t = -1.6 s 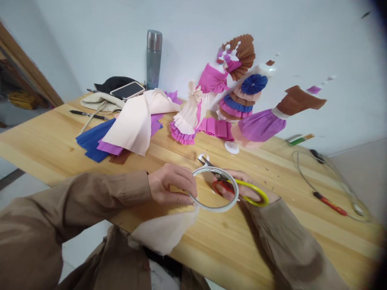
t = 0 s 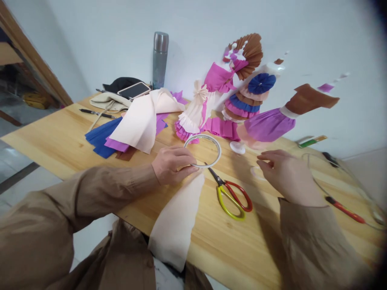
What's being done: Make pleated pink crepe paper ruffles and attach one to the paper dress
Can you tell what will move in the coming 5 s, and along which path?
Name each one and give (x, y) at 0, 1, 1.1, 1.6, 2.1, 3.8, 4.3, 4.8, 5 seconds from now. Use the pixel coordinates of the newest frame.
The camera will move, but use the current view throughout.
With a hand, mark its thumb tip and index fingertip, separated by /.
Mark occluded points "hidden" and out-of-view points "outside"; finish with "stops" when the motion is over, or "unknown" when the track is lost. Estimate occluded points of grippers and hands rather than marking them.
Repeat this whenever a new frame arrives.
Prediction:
white double-sided tape roll: (203, 151) (193, 158) (193, 160) (196, 163) (197, 165) (199, 169) (198, 169) (193, 156) (196, 162)
pale pink crepe paper strip: (177, 219) (212, 208) (212, 206) (209, 203) (209, 205) (215, 203) (214, 203) stops
thin curled strip of tape backing: (256, 173) (252, 186) stops
left hand: (199, 168)/(195, 167) (194, 165)/(190, 167) (194, 167)/(192, 168) (197, 170)/(193, 172) (197, 173)/(192, 175) (201, 164)/(190, 176) (201, 174)/(187, 180) (201, 171)/(187, 173) (204, 174)/(188, 178)
right hand: (255, 160)/(256, 167) (202, 175)/(207, 181) (201, 177)/(207, 181) (202, 179)/(204, 179) (199, 177)/(210, 182) (202, 180)/(206, 180) (201, 178)/(202, 173) (206, 177)/(210, 167) (203, 177)/(211, 181)

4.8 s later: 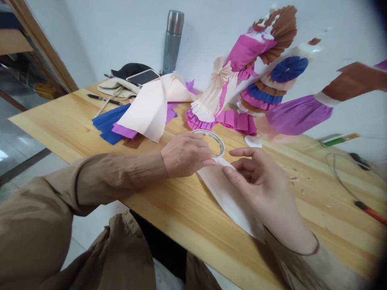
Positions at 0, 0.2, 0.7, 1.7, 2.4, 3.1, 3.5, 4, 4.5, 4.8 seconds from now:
white double-sided tape roll: (207, 144) (212, 150) (213, 151) (214, 153) (231, 140) (234, 136) (235, 137) (232, 138) (214, 152) (214, 153)
pale pink crepe paper strip: (228, 193) (231, 193) (231, 194) (231, 193) (237, 180) (239, 175) (241, 175) (240, 180) (231, 202) (231, 201)
left hand: (218, 161)/(199, 163) (222, 163)/(201, 168) (224, 165)/(203, 169) (225, 172)/(203, 172) (221, 149)/(215, 132) (223, 172)/(210, 169) (226, 171)/(214, 166) (222, 170)/(208, 170) (217, 159)/(206, 166) (218, 152)/(200, 160)
right hand: (223, 167)/(228, 157) (220, 167)/(228, 172) (223, 166)/(229, 174) (221, 167)/(231, 169) (235, 157)/(240, 156) (240, 151)/(244, 151) (239, 149)/(243, 150) (234, 154)/(238, 152) (216, 168)/(213, 167) (217, 167)/(215, 167)

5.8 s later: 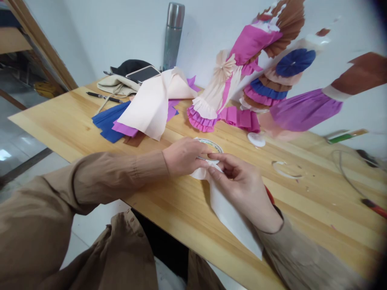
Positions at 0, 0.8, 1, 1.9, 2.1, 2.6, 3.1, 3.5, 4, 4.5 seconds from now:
pale pink crepe paper strip: (228, 205) (230, 213) (229, 211) (231, 203) (236, 203) (231, 200) (230, 202) (234, 199) stops
left hand: (209, 162)/(213, 161) (209, 166)/(198, 169) (206, 165)/(198, 170) unknown
right hand: (209, 167)/(205, 159) (214, 169)/(212, 148) (216, 170)/(213, 144) (216, 166)/(224, 160) (216, 168)/(224, 175) (218, 169)/(216, 173) (215, 169)/(216, 175) (218, 166)/(225, 172) (217, 168)/(218, 172) (218, 166)/(224, 172)

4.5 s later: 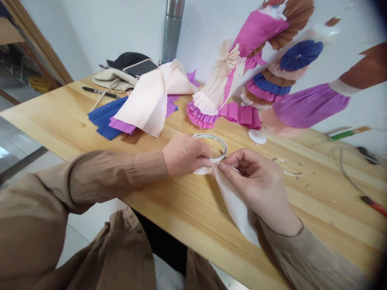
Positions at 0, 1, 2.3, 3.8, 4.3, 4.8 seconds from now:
white double-sided tape roll: (210, 148) (214, 154) (189, 144) (205, 139) (209, 142) (216, 151)
pale pink crepe paper strip: (233, 198) (233, 198) (225, 150) (219, 159) (221, 162) (221, 181)
left hand: (208, 162)/(198, 168) (217, 165)/(202, 168) (212, 132)/(198, 144) (209, 141)/(194, 147) (210, 143)/(198, 149) (215, 163)/(206, 164)
right hand: (218, 164)/(225, 170) (213, 167)/(217, 169) (214, 184)/(222, 198) (217, 169)/(224, 190) unknown

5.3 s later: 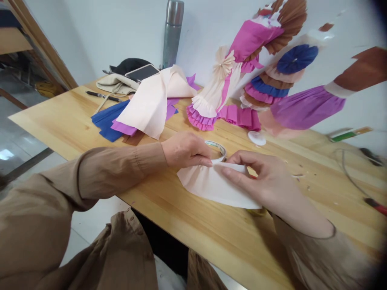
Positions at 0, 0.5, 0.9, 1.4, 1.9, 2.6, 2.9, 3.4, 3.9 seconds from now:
pale pink crepe paper strip: (215, 183) (211, 184) (212, 183) (213, 183) (214, 179) (217, 176) stops
left hand: (213, 165)/(197, 166) (217, 167)/(198, 167) (221, 167)/(202, 165) (222, 168)/(204, 165) (221, 170)/(201, 164) (219, 164)/(203, 162) (221, 165)/(203, 162) (220, 164)/(204, 163) (219, 168)/(203, 167)
right hand: (220, 166)/(229, 176) (218, 168)/(218, 174) (220, 166)/(217, 171) (220, 165)/(229, 173) (218, 164)/(228, 172) (225, 164)/(231, 175) (226, 165)/(226, 172) (224, 162)/(229, 169) (224, 163)/(233, 173)

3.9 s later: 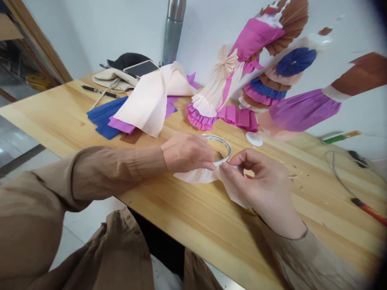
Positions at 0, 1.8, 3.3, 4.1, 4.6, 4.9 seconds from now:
pale pink crepe paper strip: (218, 176) (218, 181) (221, 182) (222, 182) (224, 185) (219, 190)
left hand: (219, 168)/(201, 166) (221, 160)/(200, 155) (212, 156)/(202, 165) (211, 159)/(199, 166) (214, 164)/(200, 171) (213, 168)/(200, 172)
right hand: (224, 163)/(232, 173) (224, 163)/(225, 150) (220, 165)/(214, 165) (220, 163)/(226, 172) (217, 168)/(222, 158) (213, 168)/(215, 170)

